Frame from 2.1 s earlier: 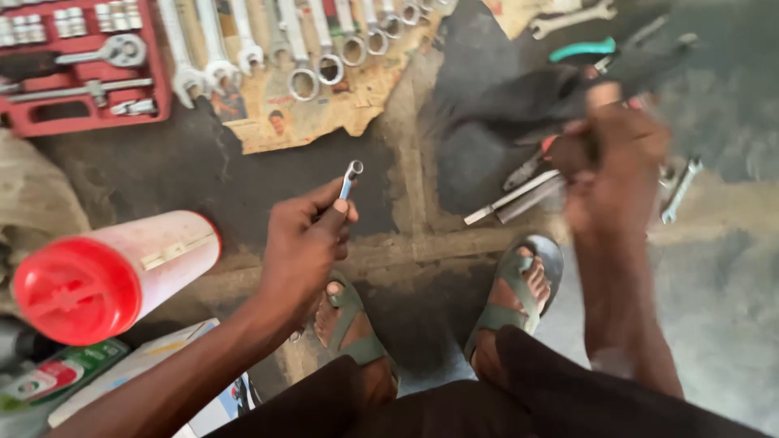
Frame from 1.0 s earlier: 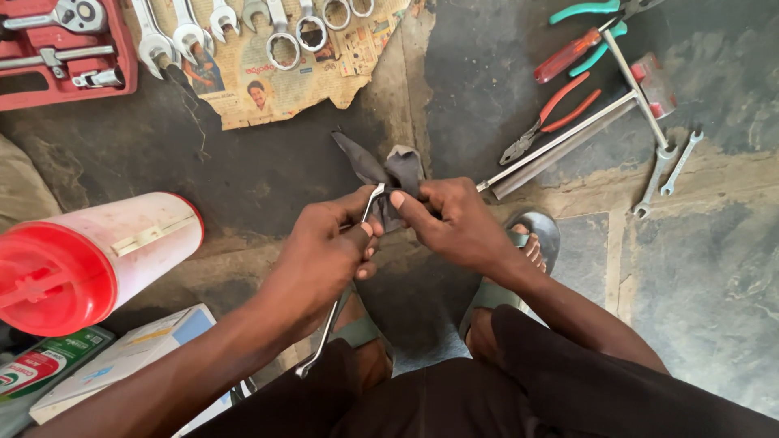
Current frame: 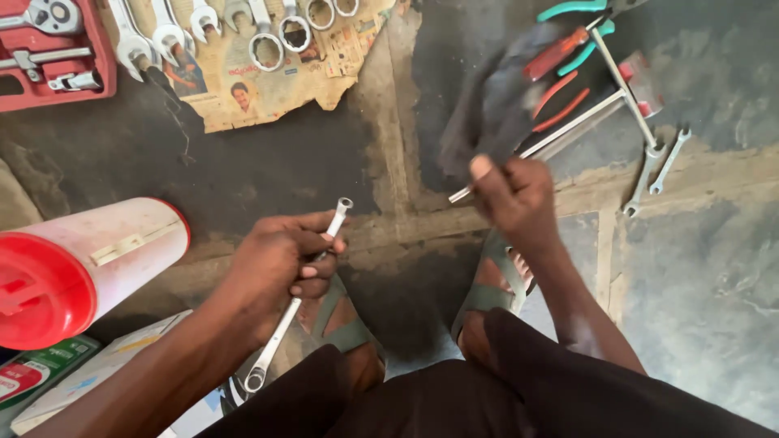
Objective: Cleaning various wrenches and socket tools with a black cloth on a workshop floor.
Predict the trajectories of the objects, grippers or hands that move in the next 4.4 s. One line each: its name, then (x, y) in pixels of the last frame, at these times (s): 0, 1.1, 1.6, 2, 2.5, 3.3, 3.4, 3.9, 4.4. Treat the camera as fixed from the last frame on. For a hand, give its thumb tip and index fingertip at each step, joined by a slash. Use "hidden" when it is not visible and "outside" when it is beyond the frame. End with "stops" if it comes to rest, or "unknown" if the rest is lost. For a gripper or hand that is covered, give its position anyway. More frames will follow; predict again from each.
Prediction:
long chrome double-ended ring spanner: (298, 298) (317, 293) (305, 284) (314, 276) (308, 268) (343, 234) (292, 218) (300, 274) (317, 294)
black cleaning cloth: (493, 109) (393, 173) (405, 172) (411, 181) (413, 192) (401, 179) (448, 151) (448, 175) (378, 236)
left hand: (327, 241)/(341, 243) (347, 256)/(367, 253) (341, 237)/(366, 212) (360, 239)/(363, 233) (365, 238)/(363, 233) (377, 212)/(371, 214) (316, 187)/(311, 196) (340, 222)/(338, 222) (360, 249)/(359, 256)
right hand: (485, 157)/(488, 193) (379, 240)/(403, 237) (428, 217)/(455, 227) (437, 230)/(448, 235) (397, 237)/(410, 232) (440, 170)/(435, 207) (547, 132)/(523, 151) (450, 244)/(460, 222) (369, 239)/(387, 220)

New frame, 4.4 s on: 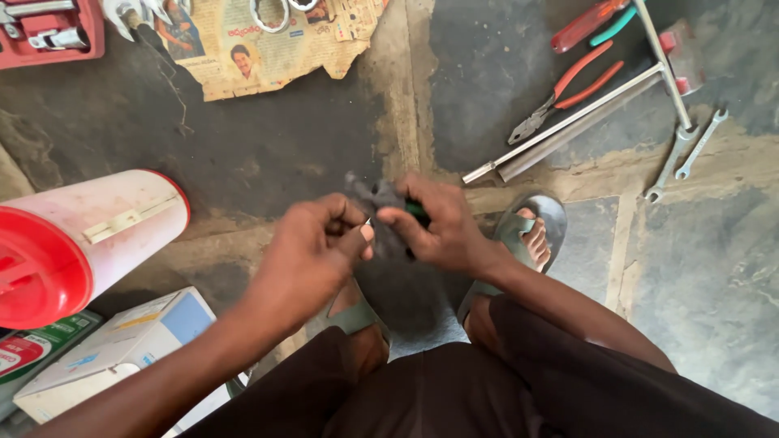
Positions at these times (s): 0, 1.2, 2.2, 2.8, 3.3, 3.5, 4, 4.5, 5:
long chrome double-ended ring spanner: (323, 280) (319, 187) (336, 172) (346, 161) (352, 114) (352, 111) (404, 105) (341, 129) (292, 165)
black cleaning cloth: (387, 219) (420, 236) (425, 295) (400, 290) (381, 269) (380, 255) (417, 205) (382, 292) (383, 223)
left hand: (368, 233)/(367, 240) (307, 122)/(364, 132) (246, 156)/(393, 230) (369, 189)/(403, 172) (348, 138)/(373, 69) (337, 112)/(379, 45) (418, 108)/(425, 69) (356, 88)/(394, 83) (286, 40)/(315, 111)
right hand: (378, 222)/(396, 202) (389, 285)/(413, 269) (448, 264)/(403, 253) (411, 299)/(410, 281) (374, 311)/(378, 279) (363, 304)/(374, 279) (354, 265)/(359, 256) (356, 290)/(361, 280) (344, 261)/(358, 242)

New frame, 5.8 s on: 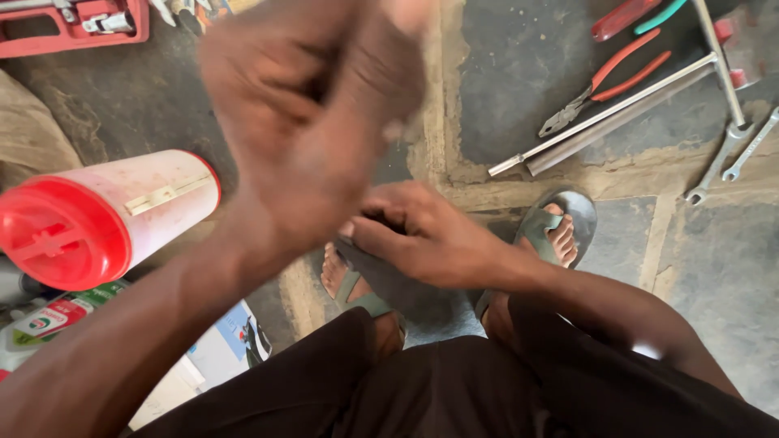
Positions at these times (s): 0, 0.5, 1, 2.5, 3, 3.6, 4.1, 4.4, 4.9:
long chrome double-ended ring spanner: (276, 108) (263, 98) (297, 124) (333, 152) (334, 143) (353, 159) (339, 136) (337, 138) (329, 133)
black cleaning cloth: (392, 277) (396, 285) (388, 260) (403, 232) (403, 225) (412, 196) (409, 225) (409, 223) (420, 215)
left hand: (403, 10)/(409, 91) outside (287, 20)/(290, 15) (267, 21)/(304, 23) (270, 22)/(304, 31) (302, 21)/(337, 29) (279, 31)/(310, 32) (279, 34)/(313, 31) (259, 20)/(290, 20)
right hand: (345, 233)/(336, 235) (356, 273)/(370, 260) (355, 247)/(374, 234) (400, 248)/(411, 241) (401, 260)/(424, 252) (400, 208)/(419, 209) (400, 263)/(420, 254) (403, 256)/(430, 256) (399, 243)/(430, 254)

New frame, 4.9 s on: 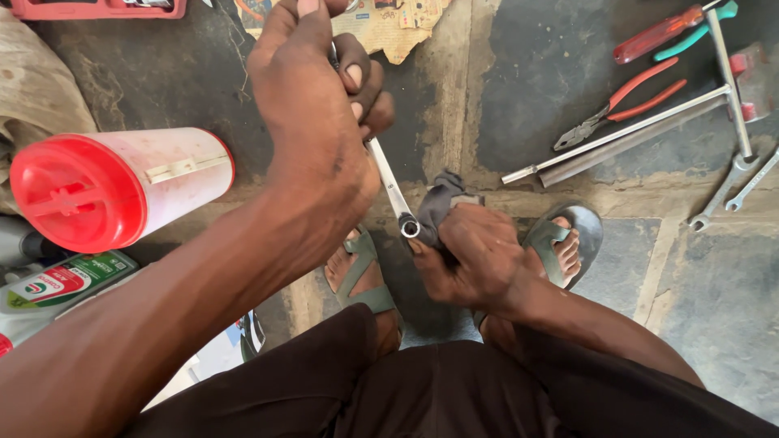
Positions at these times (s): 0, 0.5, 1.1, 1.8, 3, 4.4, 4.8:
black cleaning cloth: (438, 209) (431, 213) (434, 206) (417, 265) (424, 231) (441, 199) (435, 198)
left hand: (309, 4)/(338, 7) (305, 11)/(331, 12) (303, 23)/(322, 21) (303, 19)/(321, 23) (368, 78)/(348, 52) (437, 133)/(392, 107) (439, 135)/(394, 112)
right hand: (416, 235)/(444, 248) (416, 245)/(446, 254) (422, 228)/(441, 233) (406, 206)/(409, 223) (458, 211)/(438, 201) (457, 201)/(459, 197) (449, 196)/(445, 195)

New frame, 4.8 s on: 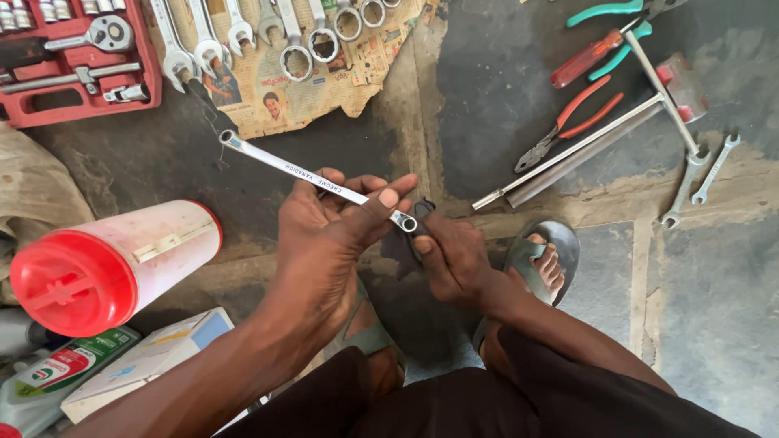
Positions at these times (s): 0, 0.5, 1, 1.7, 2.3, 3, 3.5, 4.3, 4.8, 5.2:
long chrome double-ended ring spanner: (319, 181) (308, 183) (305, 179) (312, 180) (303, 183) (304, 181) (305, 180) (314, 180) (274, 168) (274, 188)
black cleaning cloth: (405, 243) (406, 244) (401, 245) (405, 252) (403, 241) (400, 246) (399, 243) (405, 240) (397, 225) (411, 265)
left hand: (391, 196)/(351, 176) (385, 190)/(340, 176) (382, 185)/(337, 170) (391, 191)/(349, 176) (385, 187)/(341, 171) (390, 184)/(342, 170) (391, 182)/(342, 170) (396, 186)/(354, 173) (363, 184)/(318, 170) (375, 233)/(364, 206)
right hand: (417, 241)/(416, 238) (421, 231)/(418, 233) (418, 229)/(416, 234) (421, 228)/(416, 233) (417, 229)/(413, 221) (426, 222)/(413, 226) (422, 227)/(413, 229) (429, 225)/(419, 224) (413, 214)/(402, 196) (433, 225)/(402, 209)

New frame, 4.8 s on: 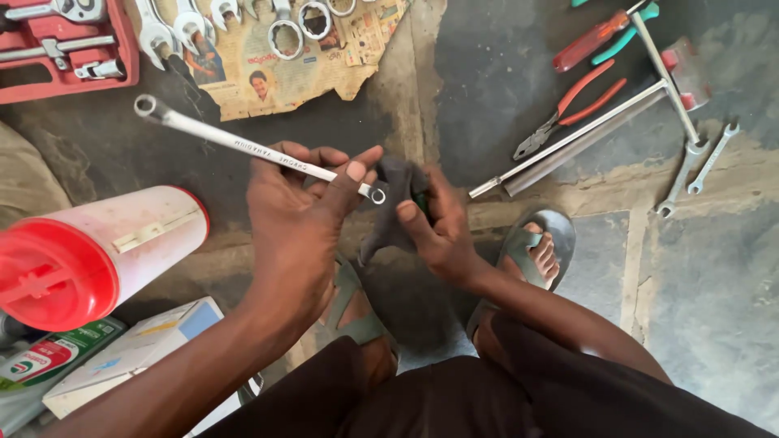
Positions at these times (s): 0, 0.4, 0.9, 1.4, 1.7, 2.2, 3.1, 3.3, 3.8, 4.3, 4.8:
long chrome double-ended ring spanner: (262, 151) (262, 173) (317, 326) (291, 301) (298, 299) (312, 309) (307, 329) (308, 340) (304, 339) (314, 340) (315, 344)
black cleaning cloth: (392, 213) (407, 255) (414, 291) (397, 264) (400, 275) (404, 282) (393, 262) (398, 266) (402, 247) (405, 244) (393, 236)
left hand: (359, 169)/(310, 154) (372, 221)/(360, 192) (393, 277)/(386, 254) (329, 240)/(335, 223) (348, 241)/(354, 230) (387, 260)/(378, 238) (363, 269)/(354, 255) (368, 291)/(363, 269) (370, 284)/(345, 276) (370, 286)/(351, 279) (370, 288)/(356, 275)
right hand: (410, 202)/(397, 183) (431, 213)/(398, 197) (414, 237)/(390, 237) (395, 221)/(386, 230) (388, 215)/(374, 207) (388, 219)/(379, 222) (396, 260)/(386, 242) (393, 255)/(389, 234) (397, 264)/(398, 243) (393, 258)/(395, 242) (387, 257)/(389, 239)

